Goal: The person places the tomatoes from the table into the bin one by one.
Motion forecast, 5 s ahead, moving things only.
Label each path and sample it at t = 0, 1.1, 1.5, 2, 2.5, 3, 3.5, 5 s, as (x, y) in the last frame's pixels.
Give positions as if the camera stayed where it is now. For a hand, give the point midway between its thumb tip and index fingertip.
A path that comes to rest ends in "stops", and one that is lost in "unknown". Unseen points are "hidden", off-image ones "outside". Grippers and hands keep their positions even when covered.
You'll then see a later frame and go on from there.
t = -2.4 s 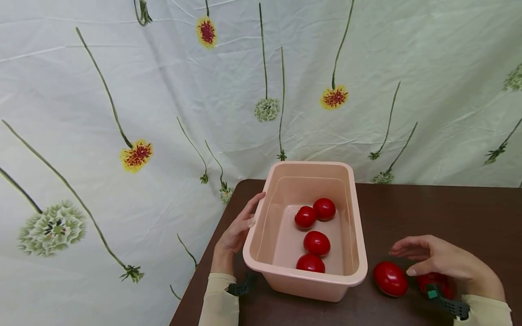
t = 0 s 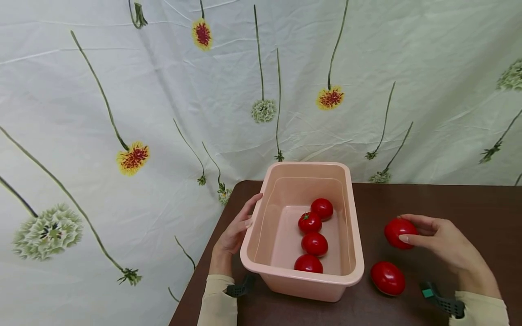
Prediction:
red tomato: (401, 234) (380, 214) (374, 212) (363, 214) (348, 219) (339, 224) (338, 227) (320, 270)
right hand: (388, 225) (371, 205) (366, 203) (355, 204) (341, 210) (327, 216) (326, 217) (399, 255)

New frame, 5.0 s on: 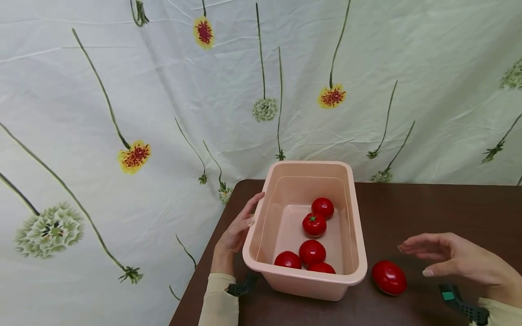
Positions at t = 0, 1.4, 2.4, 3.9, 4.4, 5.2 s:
red tomato: (389, 277) (389, 277) (384, 283) (386, 222) (377, 212) (370, 209)
right hand: (401, 255) (390, 269) (368, 271) (378, 216) (371, 206) (365, 204)

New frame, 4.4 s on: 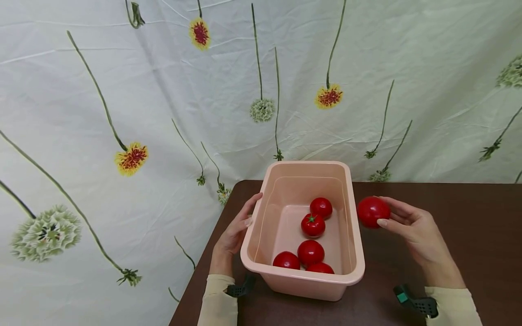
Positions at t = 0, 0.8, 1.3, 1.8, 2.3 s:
red tomato: (374, 212) (366, 209) (352, 212) (343, 215) (340, 219)
right hand: (368, 206) (363, 204) (347, 207) (339, 209) (338, 210)

